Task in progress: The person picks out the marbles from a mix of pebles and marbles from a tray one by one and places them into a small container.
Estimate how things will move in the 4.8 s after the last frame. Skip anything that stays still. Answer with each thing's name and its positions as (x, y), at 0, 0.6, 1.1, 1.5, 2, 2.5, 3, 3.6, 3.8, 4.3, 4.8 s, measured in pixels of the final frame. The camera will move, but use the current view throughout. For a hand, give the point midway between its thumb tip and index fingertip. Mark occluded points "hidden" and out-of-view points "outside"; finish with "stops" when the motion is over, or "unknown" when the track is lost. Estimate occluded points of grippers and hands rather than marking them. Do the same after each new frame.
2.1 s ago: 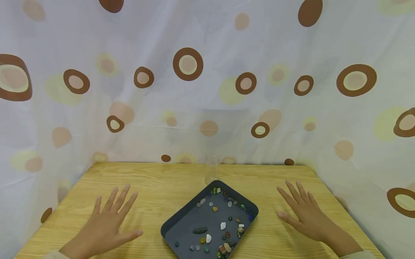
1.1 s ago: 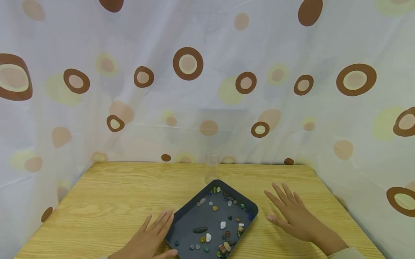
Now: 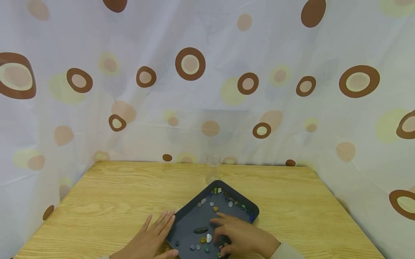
yellow-green glass marble: (219, 255) (219, 252) (215, 243) (213, 191) (218, 158) (216, 158) hidden hidden hidden hidden hidden
right hand: (221, 246) (223, 249) (220, 240) (217, 190) (222, 157) (220, 156) (219, 157) (219, 158) (219, 158) (227, 162) (228, 215)

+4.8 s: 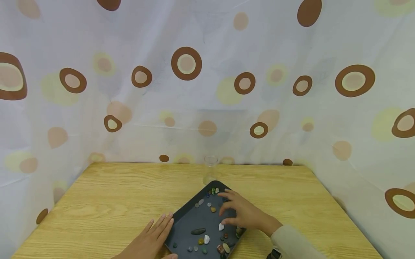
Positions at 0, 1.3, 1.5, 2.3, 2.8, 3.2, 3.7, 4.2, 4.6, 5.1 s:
red-orange glass marble: (226, 236) (226, 235) (224, 232) (209, 163) (209, 154) (211, 156) (212, 178) (212, 178) hidden hidden
right hand: (225, 216) (229, 233) (228, 230) (213, 163) (213, 154) (215, 154) (215, 157) (215, 158) (216, 157) (227, 163)

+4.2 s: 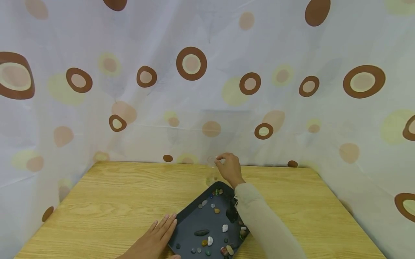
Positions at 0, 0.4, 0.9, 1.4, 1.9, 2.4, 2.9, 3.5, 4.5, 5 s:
greenish glass marble: (241, 237) (241, 237) (241, 237) (241, 237) (241, 236) (240, 235) (240, 235) (230, 220) (220, 159) (217, 155)
right hand: (219, 158) (220, 158) (231, 164) (239, 212) (244, 230) (245, 233) (246, 234) (235, 219) (224, 161) (221, 156)

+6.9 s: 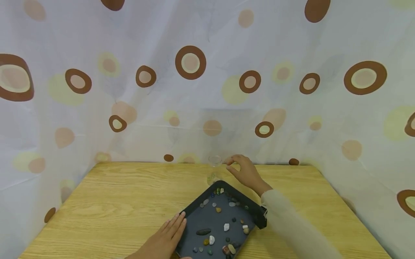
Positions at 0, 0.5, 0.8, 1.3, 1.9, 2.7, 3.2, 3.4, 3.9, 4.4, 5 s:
blue glass marble: hidden hidden hidden hidden (250, 218) (246, 216) (239, 207) (235, 200) (224, 168) (216, 154) (209, 180)
right hand: (230, 166) (253, 205) (256, 213) (253, 214) (254, 211) (251, 215) (245, 205) (240, 198) (228, 168) (221, 155) (220, 157)

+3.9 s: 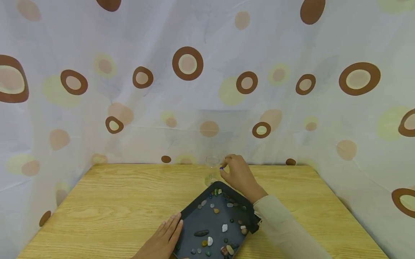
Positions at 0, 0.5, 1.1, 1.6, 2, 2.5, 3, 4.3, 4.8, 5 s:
blue glass marble: (222, 168) (214, 154) (206, 181) stops
dark teal glass marble: hidden hidden hidden hidden hidden hidden hidden (249, 216) (241, 204) (235, 194)
right hand: (225, 169) (219, 155) (218, 158) (218, 159) (218, 159) (227, 166) (248, 200) (253, 212) (245, 203) (240, 194)

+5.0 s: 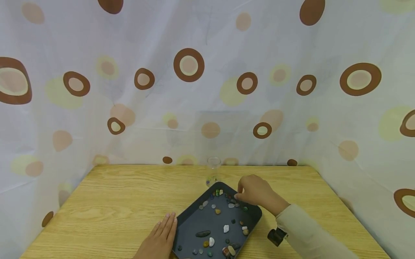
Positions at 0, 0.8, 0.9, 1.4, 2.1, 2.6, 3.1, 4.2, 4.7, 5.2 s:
dark teal glass marble: (236, 195) (214, 155) (214, 155) (215, 158) (212, 183) stops
right hand: (241, 194) (218, 155) (218, 154) (219, 156) (219, 158) (219, 158) (223, 160) (250, 217) (253, 226) (255, 228)

